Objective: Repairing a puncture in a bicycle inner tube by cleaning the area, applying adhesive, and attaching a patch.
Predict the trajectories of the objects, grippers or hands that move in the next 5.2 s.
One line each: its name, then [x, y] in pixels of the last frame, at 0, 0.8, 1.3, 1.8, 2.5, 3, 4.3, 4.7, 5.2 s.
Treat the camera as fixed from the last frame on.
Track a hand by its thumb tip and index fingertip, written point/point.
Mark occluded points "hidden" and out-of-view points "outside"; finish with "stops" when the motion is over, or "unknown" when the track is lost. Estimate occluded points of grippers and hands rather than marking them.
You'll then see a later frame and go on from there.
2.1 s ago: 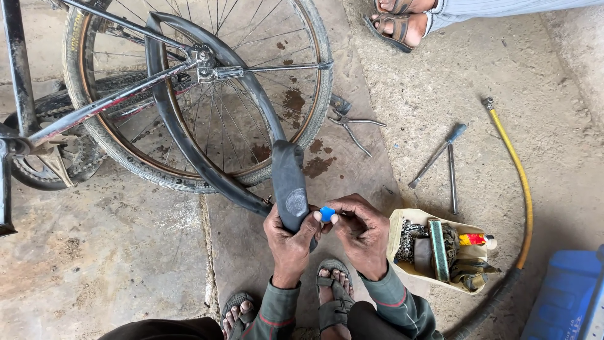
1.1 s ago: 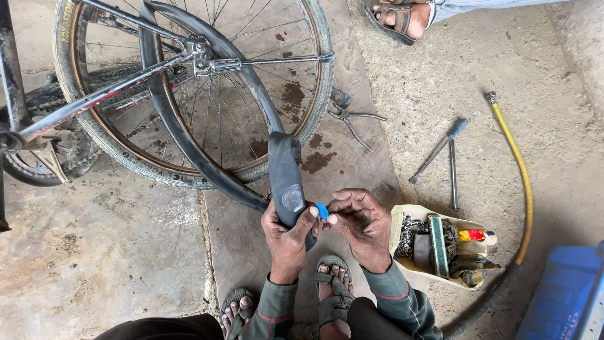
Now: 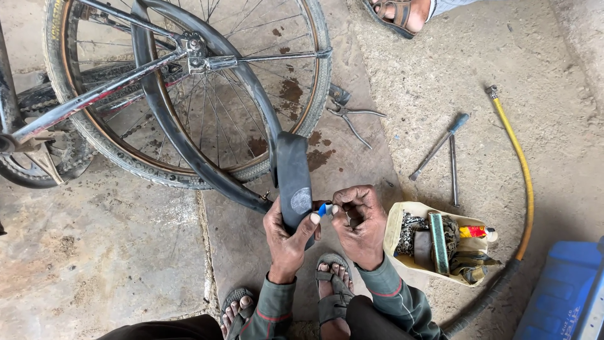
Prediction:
black bicycle inner tube: [293, 170] [287, 169] [279, 168] [277, 174] [289, 174] [291, 175] [308, 173] [328, 182] [320, 188]
small round tube patch: [329, 209] [339, 203] [318, 199] [305, 195] [293, 205] [293, 204] [300, 201] [318, 203] [310, 211]
green-edged rectangular block: [438, 244] [438, 244] [438, 244] [438, 244] [438, 244] [438, 244] [438, 244] [438, 244] [462, 250]
left hand: [315, 212]/[309, 199] [308, 210]/[301, 190] [295, 212]/[291, 191] [287, 217]/[291, 200] [301, 219]/[305, 205] [304, 219]/[306, 205] [313, 221]/[294, 173] [326, 216]/[318, 210] [311, 215]/[304, 210]
right hand: [336, 209]/[344, 196] [349, 213]/[347, 202] [326, 202]/[326, 196] [314, 196]/[314, 187] [304, 204]/[303, 197] [304, 204]/[303, 196] [300, 200]/[299, 191] [319, 203]/[324, 209] [454, 239]/[459, 238]

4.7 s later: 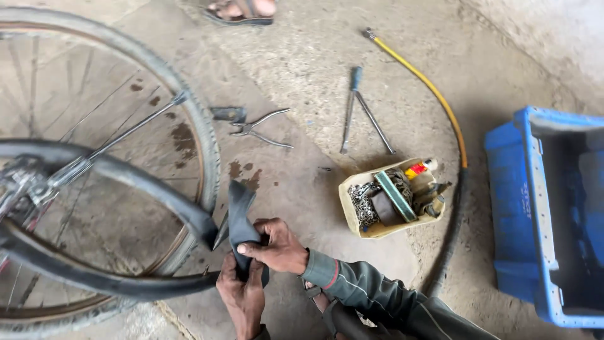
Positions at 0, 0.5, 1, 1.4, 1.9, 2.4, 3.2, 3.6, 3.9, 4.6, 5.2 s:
black bicycle inner tube: [241, 222] [244, 219] [225, 229] [181, 244] [174, 257] [159, 287] [187, 279] [279, 241] [289, 228] [282, 233] [279, 226]
small round tube patch: [243, 248] [245, 250] [232, 260] [198, 276] [193, 286] [178, 319] [205, 312] [278, 270] [290, 251] [282, 256] [286, 254]
grey rubber sheet: [384, 208] [384, 208] [387, 212] [389, 216] [392, 220] [387, 124] [310, 203] [260, 257] stops
green-edged rectangular block: [394, 196] [394, 193] [379, 197] [375, 196] [382, 194] [386, 211] stops
left hand: [258, 256]/[248, 254] [250, 251]/[241, 250] [239, 255]/[235, 257] [203, 272]/[207, 273] [195, 288]/[196, 289] [173, 326]/[173, 322] [204, 320]/[204, 316] [275, 271]/[276, 266] [294, 258]/[283, 257] [280, 263]/[273, 260] [276, 264]/[273, 247]
right hand: [243, 250]/[253, 249] [384, 186]/[388, 182] [385, 202]/[385, 184] [379, 217]/[367, 212] [394, 219]/[383, 213] [379, 144]/[387, 139] [322, 199]/[323, 188] [299, 242]/[283, 247] [286, 241]/[283, 228] [283, 246]/[292, 243] [281, 242]/[294, 238]

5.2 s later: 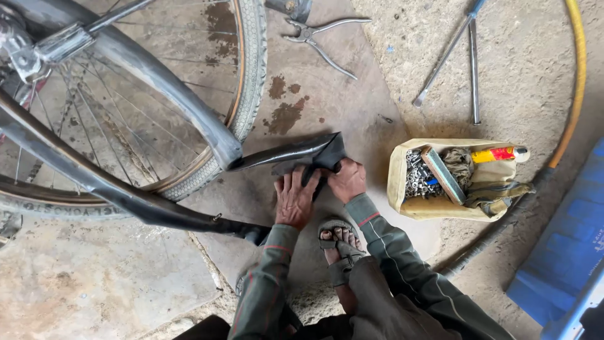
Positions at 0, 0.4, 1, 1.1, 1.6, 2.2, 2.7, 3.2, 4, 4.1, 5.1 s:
black bicycle inner tube: [326, 154] [341, 152] [337, 147] [337, 147] [333, 164] [333, 168] [339, 158] [339, 155] [341, 163] [342, 164] [343, 152]
plain steel tire lever: [474, 72] [474, 72] [486, 76] [503, 63] [353, 185] [339, 203] [368, 222] [351, 203] [367, 196] [359, 214] [391, 239]
left hand: [310, 193]/[312, 175] [327, 190]/[336, 166] [323, 183]/[331, 157] [323, 184]/[331, 157] [321, 198]/[329, 171] [321, 201]/[329, 175] [324, 202]/[330, 171] [327, 205]/[331, 174] stops
right hand: [322, 170]/[336, 170] [395, 130]/[400, 131] [486, 70]/[490, 68] [494, 66]/[495, 61] [354, 186]/[357, 174] [358, 186]/[352, 190] [364, 216]/[360, 229] [378, 217]/[357, 229] [369, 214]/[368, 216] [387, 242]/[381, 238] [374, 228]/[363, 237]

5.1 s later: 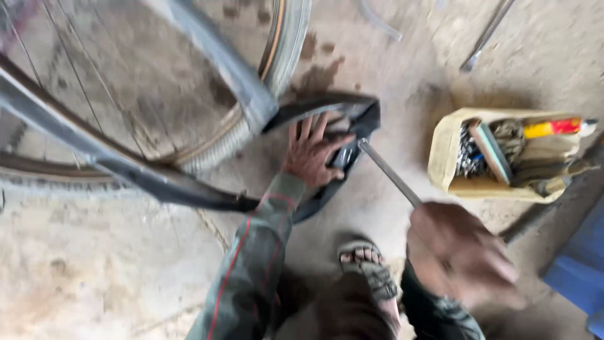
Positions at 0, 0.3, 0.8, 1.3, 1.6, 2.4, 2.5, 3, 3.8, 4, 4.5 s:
black bicycle inner tube: [363, 121] [364, 138] [361, 126] [365, 134] [363, 123] [367, 127] [370, 127] [373, 143] [364, 133] stops
plain steel tire lever: [429, 215] [418, 226] [384, 188] [416, 209] [397, 157] [399, 175] [445, 209] [399, 202] [399, 190] [391, 199] [424, 217]
right hand: [406, 204]/[391, 215] [417, 189]/[398, 201] [400, 197]/[387, 199] [403, 177]/[389, 190] [393, 147]/[390, 163] [426, 191]/[424, 204] [422, 198]/[414, 214] [424, 209]/[410, 211] [422, 215]/[403, 219] [421, 201]/[395, 207] [393, 181]/[387, 194]

